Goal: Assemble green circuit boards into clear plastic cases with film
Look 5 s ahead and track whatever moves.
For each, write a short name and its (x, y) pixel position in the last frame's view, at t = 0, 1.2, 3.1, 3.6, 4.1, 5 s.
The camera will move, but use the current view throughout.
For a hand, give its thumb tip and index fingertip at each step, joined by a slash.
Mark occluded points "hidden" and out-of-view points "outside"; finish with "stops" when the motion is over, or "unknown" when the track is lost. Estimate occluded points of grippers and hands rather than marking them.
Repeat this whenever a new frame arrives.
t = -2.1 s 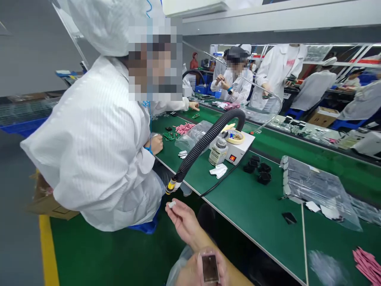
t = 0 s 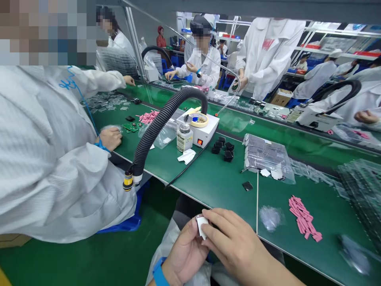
clear plastic case with dark insert: (199, 224) (198, 223) (227, 208) hidden hidden hidden
green circuit board: hidden hidden hidden outside outside (227, 218)
right hand: (208, 240)/(200, 227) (206, 238)/(202, 229) (242, 209)/(236, 207) outside outside (234, 224)/(235, 224)

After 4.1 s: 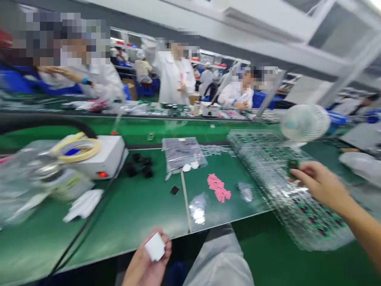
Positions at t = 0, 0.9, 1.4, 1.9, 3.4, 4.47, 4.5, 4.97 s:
green circuit board: (292, 168) (139, 274) (138, 268) (136, 271) outside (146, 285) (146, 285) (147, 283)
right hand: (289, 174)/(290, 176) (146, 278)/(161, 263) (146, 274)/(159, 273) (149, 275)/(161, 276) (159, 278)/(148, 273) (160, 285)/(145, 277) outside/(145, 278) outside/(143, 283)

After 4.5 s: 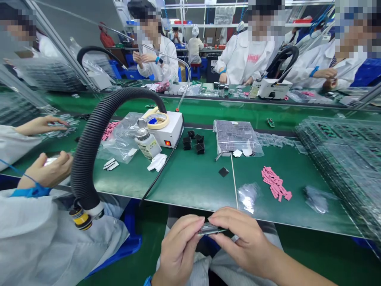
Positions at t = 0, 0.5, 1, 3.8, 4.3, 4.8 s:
green circuit board: (212, 232) (212, 228) (218, 215) (225, 94) stops
left hand: (196, 237)/(205, 225) (194, 230)/(203, 222) (204, 210)/(202, 209) unknown
right hand: (216, 237)/(208, 225) (210, 237)/(203, 228) (214, 228)/(210, 214) (315, 149)/(317, 153) (272, 142)/(277, 143) (257, 163)/(255, 164)

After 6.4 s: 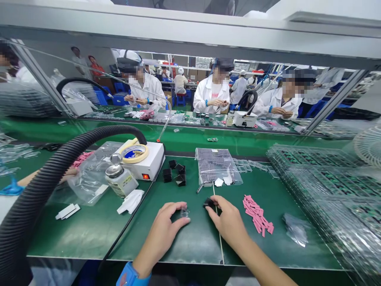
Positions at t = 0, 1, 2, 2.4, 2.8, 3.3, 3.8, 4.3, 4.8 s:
dark square film: (209, 204) (201, 243) (201, 241) (204, 250) (200, 239) (206, 244) (202, 252) (204, 250) (204, 250)
left hand: (188, 215)/(188, 205) (200, 243)/(198, 230) (198, 242)/(197, 229) (202, 245)/(199, 232) (208, 240)/(194, 225) (203, 238)/(192, 221) (200, 245)/(198, 229) stops
right hand: (209, 208)/(210, 200) (208, 262)/(200, 267) (209, 260)/(199, 259) (228, 232)/(227, 240) (237, 246)/(232, 235) (212, 255)/(208, 232) (207, 267)/(200, 256) (207, 261)/(202, 278) (208, 261)/(202, 275)

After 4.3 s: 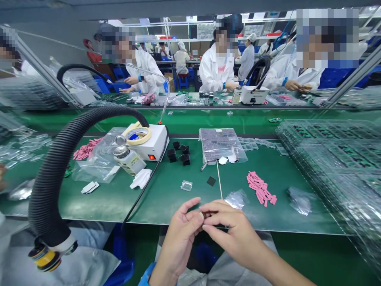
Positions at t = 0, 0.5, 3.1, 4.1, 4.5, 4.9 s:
dark square film: (205, 216) (206, 216) (202, 237) (182, 252) (191, 246) (221, 213)
left hand: (202, 212)/(198, 201) (202, 211)/(199, 200) (161, 256)/(152, 237) (173, 243)/(182, 226) (186, 240)/(191, 222) (192, 207)/(173, 195)
right hand: (207, 224)/(202, 236) (208, 223)/(203, 234) (209, 250)/(208, 245) (192, 267)/(189, 240) (200, 255)/(194, 235) (226, 222)/(230, 196)

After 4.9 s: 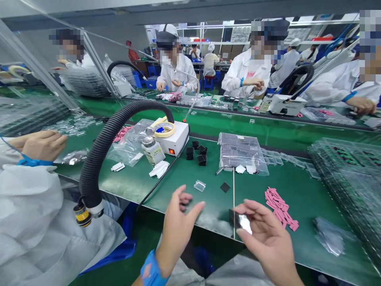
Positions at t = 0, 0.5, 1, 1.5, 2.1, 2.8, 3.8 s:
clear plastic case: (200, 186) (200, 186) (198, 199) (197, 215) (194, 236) (156, 237) (194, 231)
dark square film: (234, 219) (244, 215) (249, 217) (236, 222) (234, 221) (221, 227) (193, 232)
left hand: (204, 206)/(187, 189) (212, 198)/(196, 178) (137, 233)/(130, 239) (146, 232)/(144, 239) (191, 225)/(196, 221) (150, 224)/(154, 217) (190, 217)/(199, 208)
right hand: (238, 230)/(246, 205) (248, 224)/(254, 203) (251, 232)/(261, 208) (238, 235)/(246, 210) (240, 233)/(246, 210) (222, 244)/(227, 219) (200, 239)/(193, 221)

